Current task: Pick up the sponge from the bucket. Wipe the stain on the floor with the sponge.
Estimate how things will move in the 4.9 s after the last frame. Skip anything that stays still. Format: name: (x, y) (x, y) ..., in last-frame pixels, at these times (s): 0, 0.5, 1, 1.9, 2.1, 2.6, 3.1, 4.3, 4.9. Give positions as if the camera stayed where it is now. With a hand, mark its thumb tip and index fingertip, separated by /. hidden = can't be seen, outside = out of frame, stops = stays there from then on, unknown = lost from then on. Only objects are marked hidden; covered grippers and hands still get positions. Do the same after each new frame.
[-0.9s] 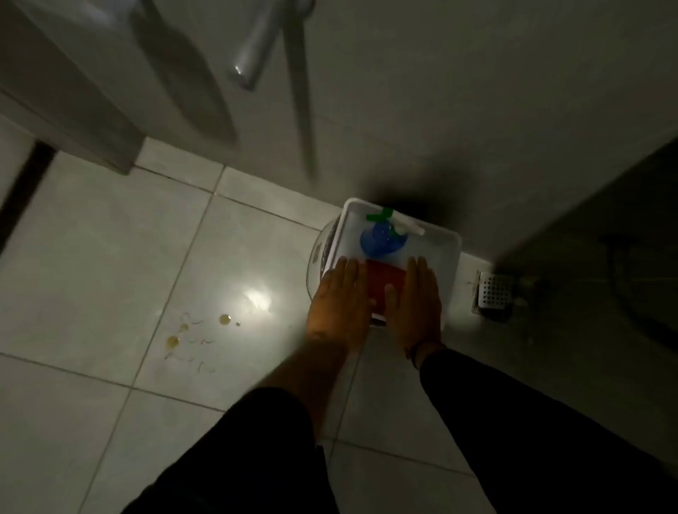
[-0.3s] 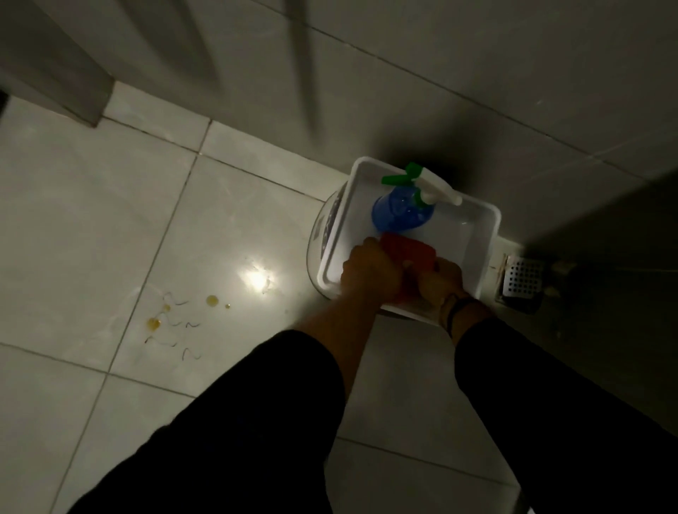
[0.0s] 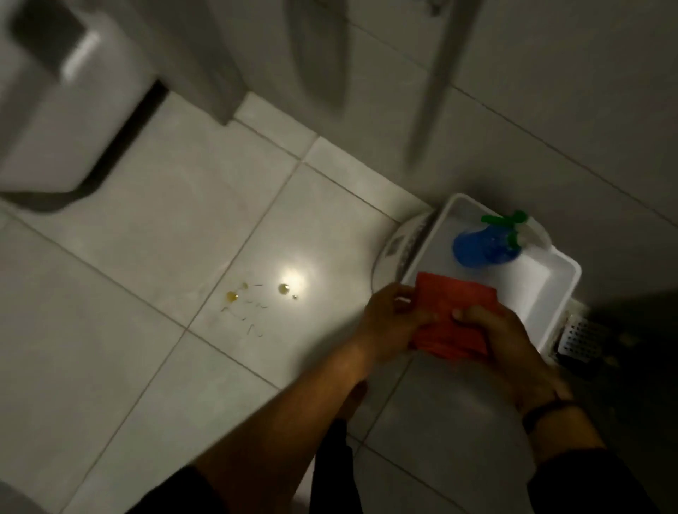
red sponge cloth: (453, 315) (232, 350) (208, 279) (205, 332) (261, 352) (269, 318) (286, 299) (229, 245) (230, 273)
left hand: (425, 318)/(411, 303) (213, 361)/(207, 347) (203, 353)/(180, 341) stops
right hand: (442, 317)/(436, 297) (231, 343)/(230, 334) (217, 294)/(210, 265) (209, 342)/(194, 323) (266, 362)/(250, 343) (263, 316)/(263, 290) (282, 306)/(290, 280) (223, 250)/(233, 224) (227, 280)/(232, 256)

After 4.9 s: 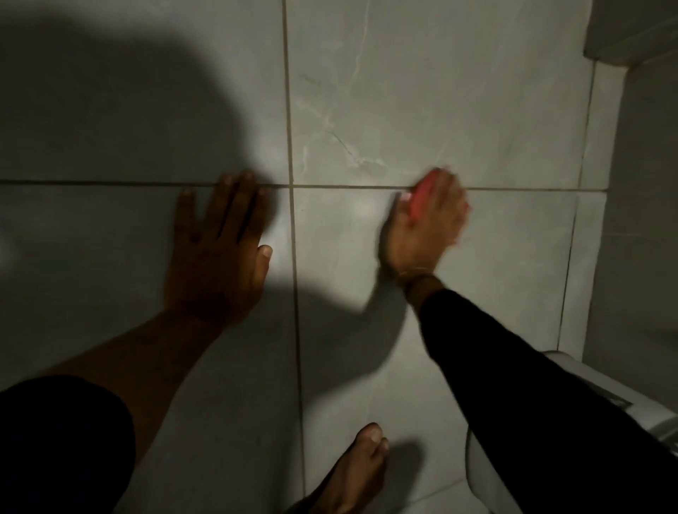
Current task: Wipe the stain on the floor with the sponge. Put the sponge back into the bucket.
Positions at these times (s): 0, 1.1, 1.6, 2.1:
red sponge cloth: (431, 198) (365, 465) outside outside
left hand: (262, 246)/(255, 189) (337, 363)/(308, 331) outside outside
right hand: (409, 199)/(446, 181) (419, 448)/(392, 417) outside outside

